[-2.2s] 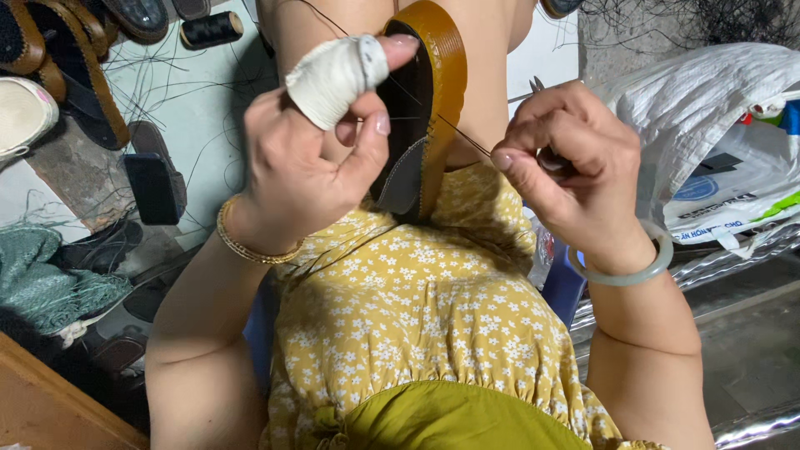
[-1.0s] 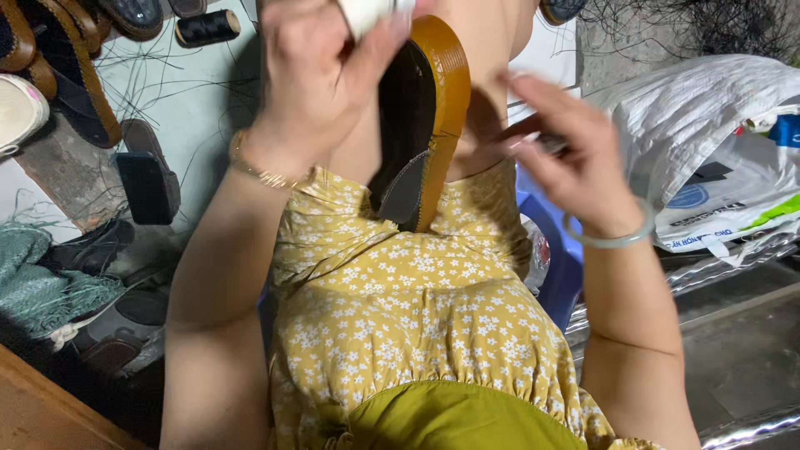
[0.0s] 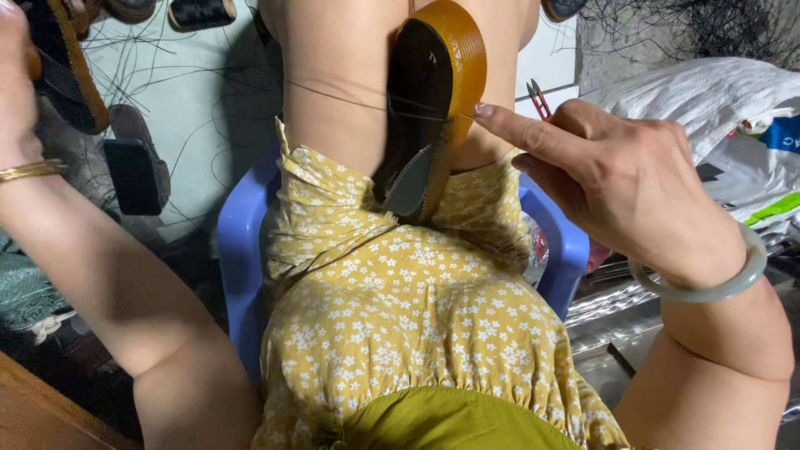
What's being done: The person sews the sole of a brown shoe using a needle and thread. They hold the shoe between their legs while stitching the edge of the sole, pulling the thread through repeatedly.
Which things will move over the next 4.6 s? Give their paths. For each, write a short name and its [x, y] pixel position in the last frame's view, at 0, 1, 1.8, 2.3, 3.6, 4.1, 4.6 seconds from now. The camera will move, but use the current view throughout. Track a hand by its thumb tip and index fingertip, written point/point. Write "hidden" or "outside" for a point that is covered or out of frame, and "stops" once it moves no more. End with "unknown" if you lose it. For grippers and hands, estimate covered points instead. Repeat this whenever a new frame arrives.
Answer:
wooden-handled sewing awl: [531, 140] [508, 132] [669, 158] [616, 147] [547, 137] [632, 156] [525, 127]
black sewing thread: [475, 130] [432, 99] [503, 123] [358, 95] [462, 130] [500, 123] hidden
right hand: [536, 163]/[493, 111] [489, 134]/[494, 119] [637, 170]/[583, 136] [562, 170]/[576, 162] [508, 134]/[503, 110] [665, 104]/[646, 137] [528, 149]/[483, 98]

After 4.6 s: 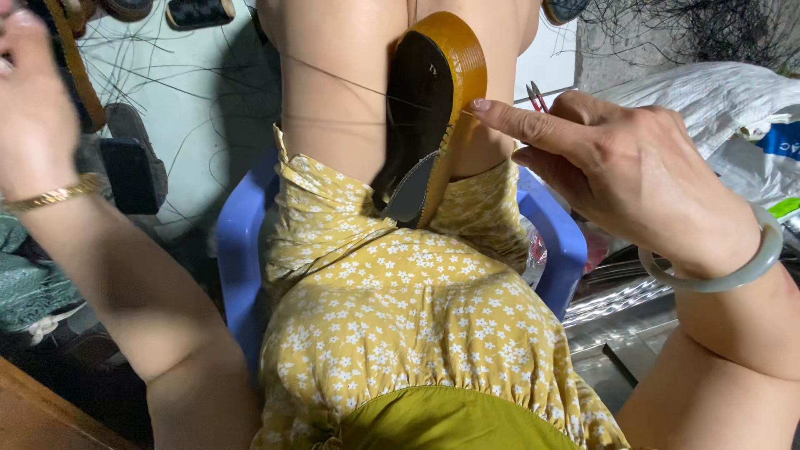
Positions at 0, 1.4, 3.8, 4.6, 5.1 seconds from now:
wooden-handled sewing awl: [525, 140] [507, 140] [555, 143] [701, 216] [531, 156]
black sewing thread: hidden [431, 129] [490, 105] [484, 178] [389, 94]
right hand: [528, 162]/[484, 111] [523, 153]/[478, 97] [557, 95]/[536, 96] [640, 203]/[630, 194] [517, 180]/[485, 133]

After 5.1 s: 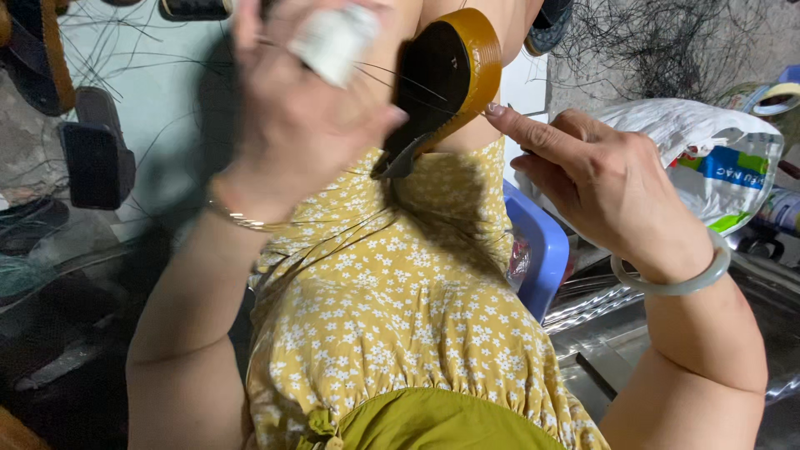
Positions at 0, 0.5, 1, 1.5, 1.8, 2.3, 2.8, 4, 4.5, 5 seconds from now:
brown shoe with black insole: [442, 87] [462, 76] [469, 78] [473, 76] [482, 76] [476, 81] [477, 68] [453, 85] stops
wooden-handled sewing awl: [540, 143] [551, 143] [531, 143] [513, 131] [511, 131] [507, 130] [673, 194] hidden [586, 159] [666, 119]
black sewing thread: [400, 80] [316, 52] [449, 93] [447, 96] [467, 96] [456, 121] [521, 129] [498, 130] [500, 127] [520, 149]
left hand: [381, 110]/[347, 25] [471, 141]/[471, 19] [434, 124]/[462, 58] [431, 97]/[447, 62] [435, 63]/[401, 16] [449, 121]/[458, 68] [477, 112]/[508, 78] [390, 149]/[343, 154] unknown
right hand: [524, 168]/[499, 118] [521, 160]/[497, 107] [499, 143]/[512, 125] [501, 134]/[501, 90] [502, 136]/[501, 90] [497, 138]/[498, 88] [627, 193]/[599, 157] unknown

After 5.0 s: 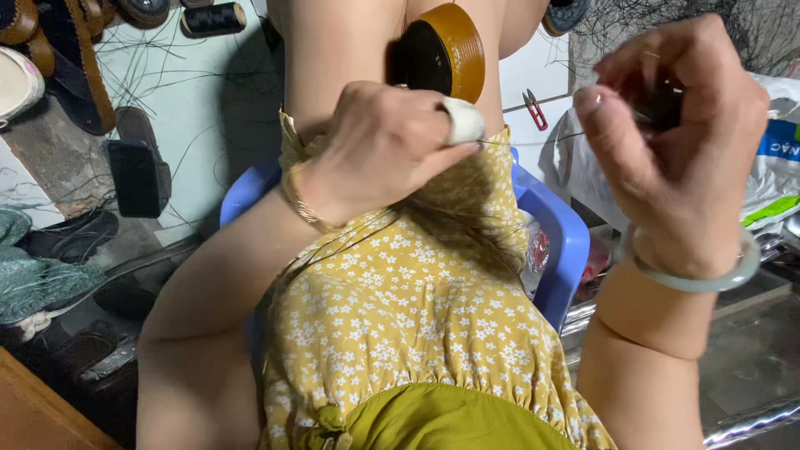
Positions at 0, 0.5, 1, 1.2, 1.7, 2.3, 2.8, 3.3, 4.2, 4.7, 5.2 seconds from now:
brown shoe with black insole: [435, 65] [435, 65] [447, 73] [446, 73] [441, 70] [453, 80] [450, 84] [436, 90] stops
wooden-handled sewing awl: [659, 103] [525, 128] [549, 128] [536, 111] [509, 128] [523, 124] [625, 145] [613, 179] [791, 71] [573, 111] [545, 127]
black sewing thread: [512, 143] [367, 81] [302, 64] [302, 64] [450, 102] [440, 94] [495, 110] [365, 93] [491, 131] [475, 109] [492, 64]
left hand: [473, 133]/[421, 122] [293, 50]/[233, 28] [472, 130]/[433, 23] [476, 123]/[437, 26] [440, 157]/[418, 159] [439, 125]/[420, 103] [450, 112]/[450, 76] [303, 4]/[257, 12] [392, 113]/[384, 83] unknown
right hand: [612, 88]/[616, 97] [522, 141]/[486, 93] [525, 152]/[485, 96] [507, 129]/[485, 93] [497, 127]/[523, 123] [504, 128]/[486, 83] [593, 164]/[555, 114] [599, 181]/[565, 176] [718, 90]/[777, 19] [532, 114]/[530, 133] [559, 66]/[549, 80]

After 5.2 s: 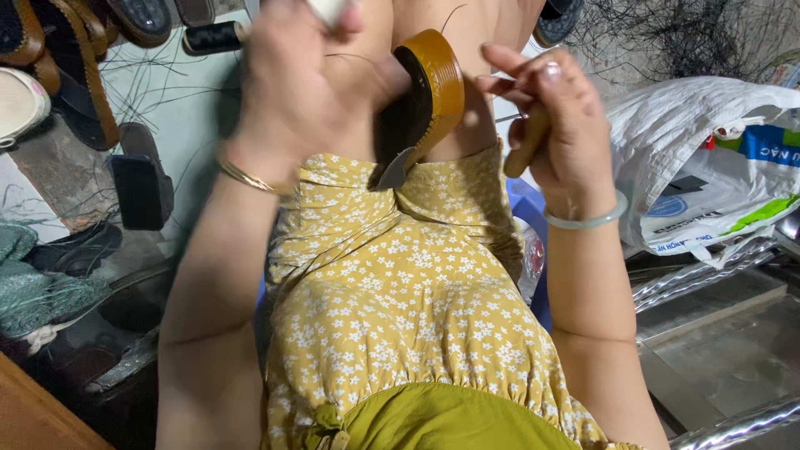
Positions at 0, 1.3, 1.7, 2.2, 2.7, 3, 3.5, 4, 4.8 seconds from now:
brown shoe with black insole: [420, 103] [434, 88] [449, 90] [453, 85] [445, 89] [452, 96] [459, 86] [440, 85] [440, 85]
wooden-handled sewing awl: [530, 135] [525, 166] [524, 155] [508, 128] [502, 146] [502, 150] [649, 194] [607, 218] [587, 179]
black sewing thread: [475, 77] [280, 109] [280, 109] [280, 109] [359, 125] [449, 131] [515, 139] [509, 145] [498, 153]
right hand: [539, 77]/[532, 90] [509, 182]/[483, 135] [511, 176]/[486, 130] [501, 137]/[502, 80] [498, 147]/[495, 106] [488, 151]/[494, 111] [610, 203]/[578, 164] [551, 238]/[555, 195] [538, 188]/[539, 121]

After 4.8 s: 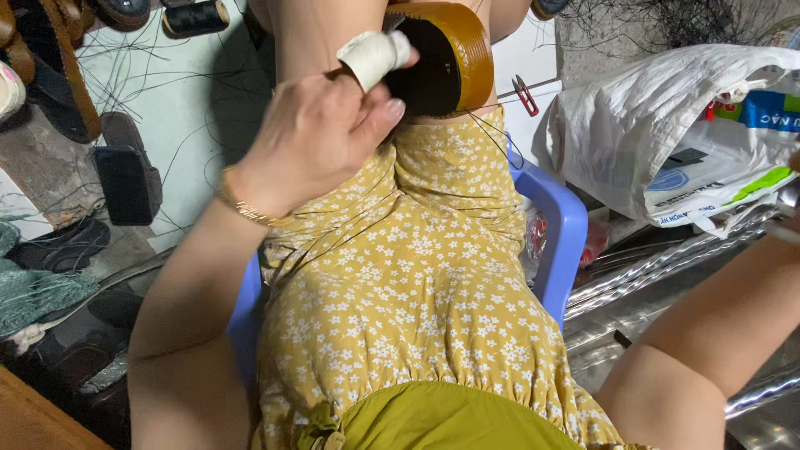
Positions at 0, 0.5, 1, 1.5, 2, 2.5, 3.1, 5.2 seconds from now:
wooden-handled sewing awl: [590, 160] [576, 136] [695, 151] [540, 128] [558, 127] [518, 125] [513, 116] [580, 127]
black sewing thread: [495, 135] [482, 126] [526, 114] [349, 75] [293, 70] [281, 76] [435, 113] [494, 109]
right hand: [539, 170]/[539, 97] [564, 126]/[557, 156] [677, 105]/[682, 147] [534, 139]/[493, 100] [534, 153]/[495, 105] [506, 136]/[503, 114] [502, 122]/[476, 96] [596, 96]/[582, 128]

